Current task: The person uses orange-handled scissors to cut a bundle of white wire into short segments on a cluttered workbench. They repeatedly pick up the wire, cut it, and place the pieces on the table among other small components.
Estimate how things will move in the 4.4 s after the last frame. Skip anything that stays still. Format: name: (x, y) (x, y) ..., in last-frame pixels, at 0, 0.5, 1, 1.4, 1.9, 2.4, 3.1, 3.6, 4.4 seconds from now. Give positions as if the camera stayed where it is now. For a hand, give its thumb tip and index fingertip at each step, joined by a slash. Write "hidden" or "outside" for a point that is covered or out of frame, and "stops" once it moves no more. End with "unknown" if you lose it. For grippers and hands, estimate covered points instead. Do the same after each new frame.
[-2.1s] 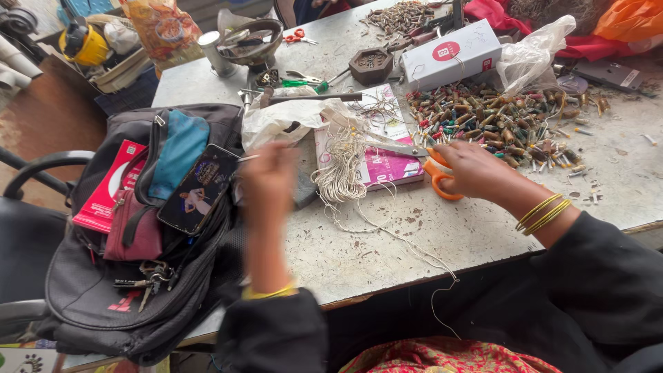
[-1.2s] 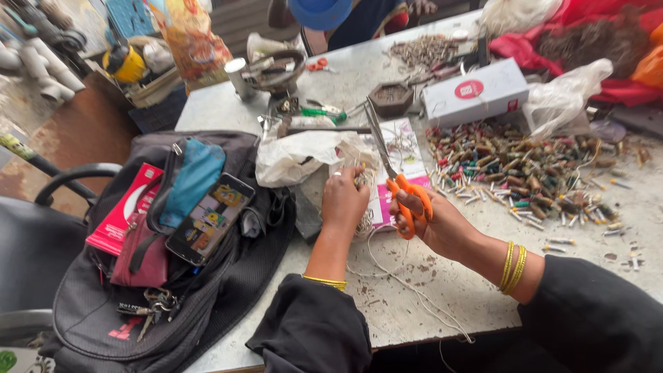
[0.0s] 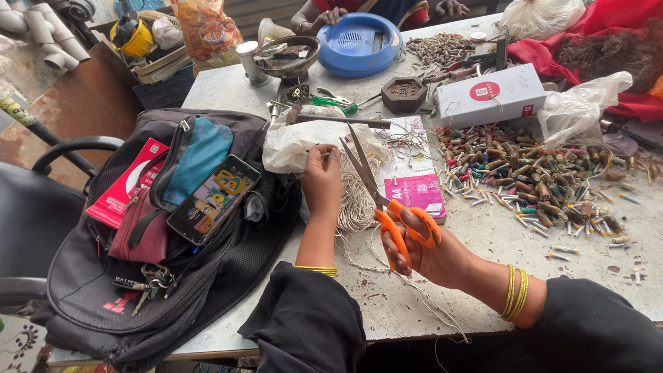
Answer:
large orange-handled scissors: (382, 203) (377, 216) (389, 201) (389, 202) (432, 172) (415, 169) (424, 164) stops
bundle of white wire: (355, 189) (347, 191) (365, 196) (364, 199) (351, 201) stops
black smartphone: (214, 199) (214, 199) (214, 199) (214, 199) (214, 199) (214, 199) (218, 190) (187, 175) (194, 176)
left hand: (334, 150)/(334, 152) (323, 149)/(321, 147) (364, 168)/(363, 167) (369, 168)/(366, 166) (333, 157)/(337, 153) (299, 164)/(272, 147) (222, 223)/(175, 184) (200, 206)/(150, 174) (202, 205)/(164, 169)
right hand: (406, 206)/(382, 224) (405, 217)/(376, 233) (415, 201)/(378, 221) (409, 207)/(378, 215) (453, 177)/(409, 185) (438, 176)/(399, 184) (447, 175)/(406, 179) (451, 177)/(413, 178) (444, 176)/(412, 177)

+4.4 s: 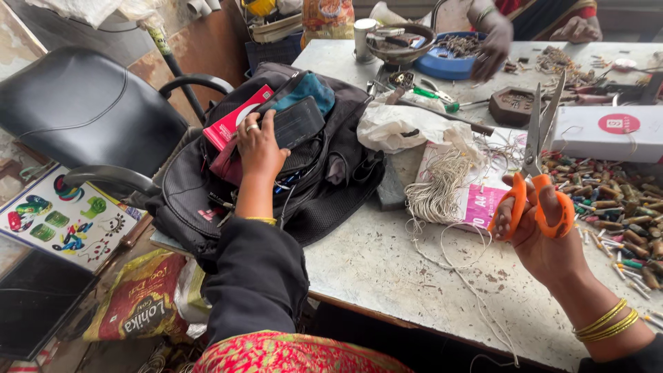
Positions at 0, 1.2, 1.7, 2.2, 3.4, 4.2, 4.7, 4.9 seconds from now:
large orange-handled scissors: (532, 169) (531, 169) (532, 168) (546, 164) (535, 167) (512, 179) (492, 193) (489, 195)
left hand: (288, 153)/(270, 111) (249, 133)/(242, 129) (299, 114)/(284, 97) (288, 115)/(271, 93) (343, 114)/(342, 105) (436, 185)/(434, 168) (447, 178)/(449, 175) (445, 165)/(442, 161)
right hand: (550, 185)/(507, 181) (553, 188)/(507, 180) (550, 184)/(505, 181) (568, 182)/(519, 175) (558, 183)/(508, 174) (530, 191)/(493, 188) (495, 213)/(491, 190) (484, 221)/(489, 196)

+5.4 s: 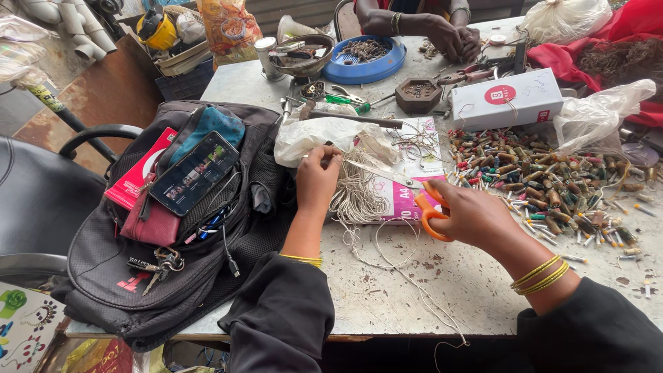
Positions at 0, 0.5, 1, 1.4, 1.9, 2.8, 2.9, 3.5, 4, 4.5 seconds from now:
bundle of white wire: (355, 192) (355, 193) (361, 200) (365, 204) (368, 205) (369, 205) (369, 205) (371, 204) (365, 196) (372, 201)
left hand: (339, 156)/(337, 155) (336, 158)/(331, 158) (363, 167)/(356, 167) (371, 167)/(363, 170) (373, 168)/(364, 171) (374, 168)/(366, 170) (375, 170)/(366, 172) (378, 168)/(369, 171) (345, 149)/(346, 148) (372, 174)/(374, 167)
right hand: (427, 218)/(430, 182) (426, 220)/(427, 183) (416, 220)/(423, 173) (416, 223)/(425, 173) (416, 223)/(426, 174) (413, 223)/(424, 172) (413, 224)/(425, 174) (412, 224)/(424, 173) (425, 212)/(435, 170) (432, 223)/(437, 180)

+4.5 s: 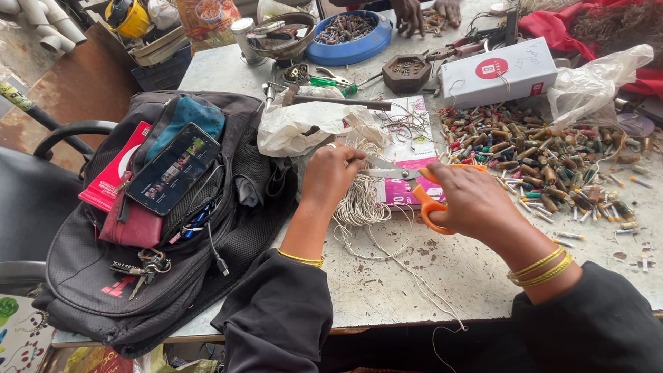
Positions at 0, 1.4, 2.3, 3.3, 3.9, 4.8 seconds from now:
large orange-handled scissors: (410, 176) (415, 161) (447, 151) (434, 163) (431, 167) (437, 161)
bundle of white wire: (363, 192) (361, 192) (364, 171) (352, 179) (352, 181) (361, 184)
left hand: (363, 162)/(364, 155) (358, 142)/(354, 138) (395, 167)/(387, 139) (351, 151)/(354, 144) (347, 153)/(349, 137) (357, 150)/(360, 142)
right hand: (426, 211)/(430, 166) (430, 198)/(431, 165) (461, 179)/(468, 147) (444, 188)/(449, 156) (439, 192)/(435, 164) (439, 187)/(448, 157)

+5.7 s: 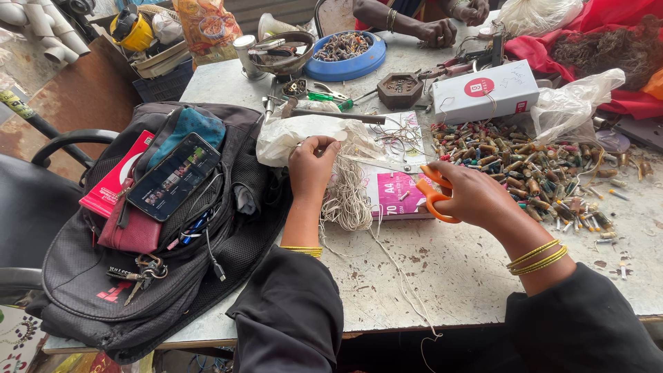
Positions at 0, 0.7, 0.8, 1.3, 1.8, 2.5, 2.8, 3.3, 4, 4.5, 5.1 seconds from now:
large orange-handled scissors: (414, 172) (410, 170) (410, 170) (425, 162) (435, 161) (429, 165) (418, 172) (414, 172) (408, 170) stops
bundle of white wire: (347, 193) (360, 200) (360, 200) (365, 193) (366, 192) (359, 195) (353, 192) (348, 193) (358, 197) stops
left hand: (337, 144)/(333, 145) (373, 155)/(369, 150) (374, 155)/(370, 149) (367, 139)/(367, 135) (385, 168)/(388, 162) (373, 166)/(373, 167) (343, 135)/(342, 135) (331, 135)/(330, 135) (363, 144)/(363, 143) (369, 148)/(368, 146) (376, 151)/(376, 149)
right hand: (426, 205)/(431, 166) (417, 202)/(422, 162) (421, 204)/(422, 165) (437, 190)/(445, 158) (443, 188)/(452, 156) (436, 190)/(445, 158) (426, 195)/(431, 163) (424, 202)/(431, 166) (419, 200)/(423, 163) (419, 203)/(422, 165) (418, 206)/(420, 164)

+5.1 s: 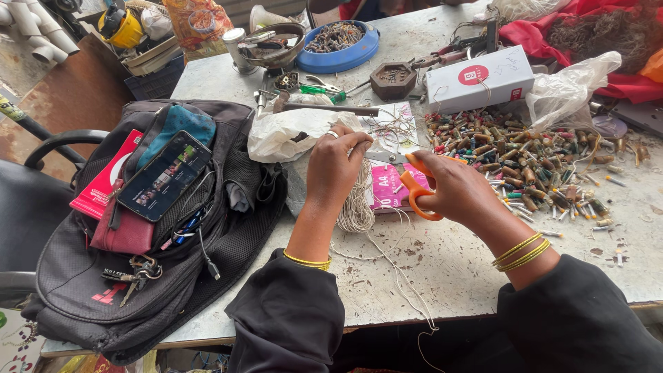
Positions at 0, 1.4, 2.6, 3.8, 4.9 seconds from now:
large orange-handled scissors: (402, 161) (441, 122) (408, 146) (417, 144) (387, 174)
bundle of white wire: (355, 195) (343, 183) (378, 182) (347, 170) (339, 176)
left hand: (369, 143)/(368, 141) (417, 171)/(416, 155) (387, 168)/(386, 161) (348, 154)/(350, 150) (334, 150)/(325, 141)
right hand: (413, 198)/(414, 155) (447, 156)/(460, 119) (405, 174)/(405, 144) (412, 171)/(413, 138) (394, 202)/(389, 172)

